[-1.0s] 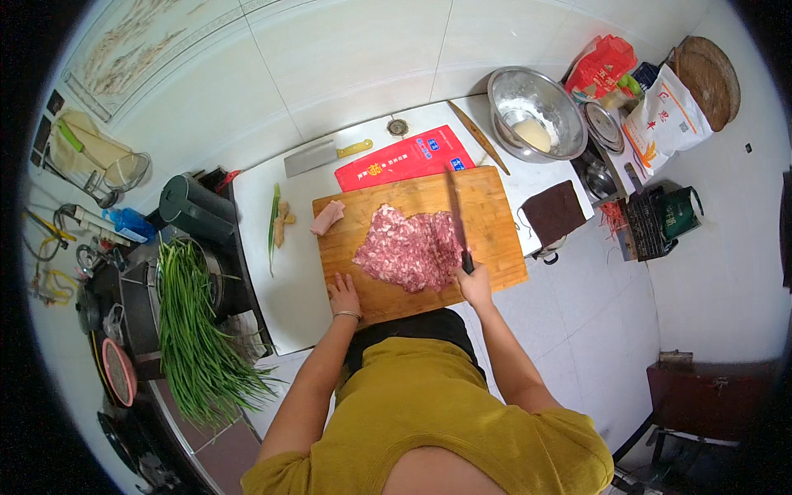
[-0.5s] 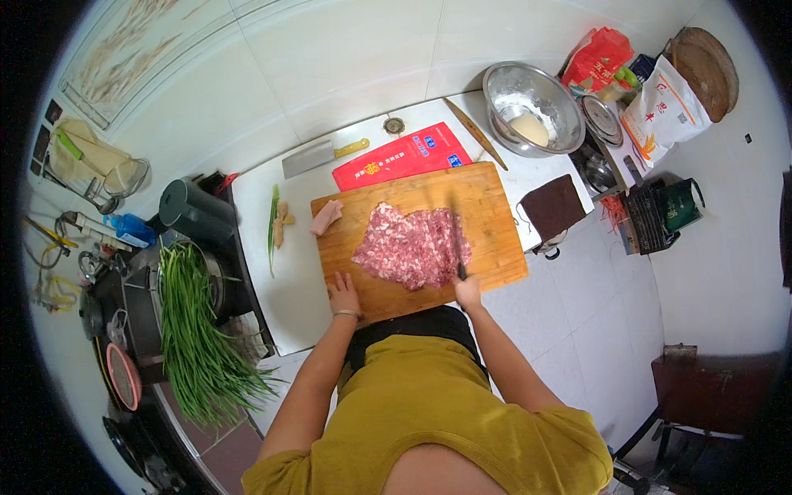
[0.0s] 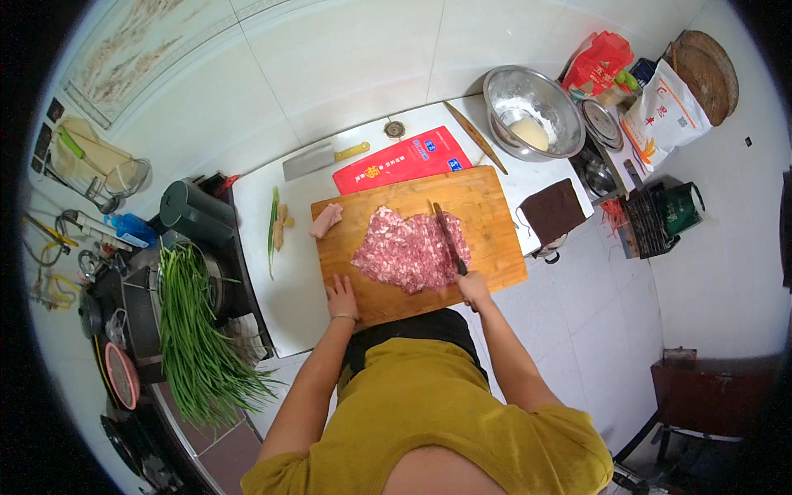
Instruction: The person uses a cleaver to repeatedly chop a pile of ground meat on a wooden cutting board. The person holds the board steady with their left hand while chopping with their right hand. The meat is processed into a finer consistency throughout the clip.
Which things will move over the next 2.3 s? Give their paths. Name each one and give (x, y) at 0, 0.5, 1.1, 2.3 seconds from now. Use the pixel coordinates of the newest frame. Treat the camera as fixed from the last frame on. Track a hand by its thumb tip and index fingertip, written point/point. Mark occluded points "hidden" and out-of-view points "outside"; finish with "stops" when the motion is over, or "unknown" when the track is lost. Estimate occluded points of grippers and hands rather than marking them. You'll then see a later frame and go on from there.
black-handled cleaver: (450, 244) (462, 224) (458, 242) (474, 232)
right hand: (458, 277)/(464, 286) (465, 266)/(472, 274) (465, 275)/(471, 284) (474, 274)/(480, 284)

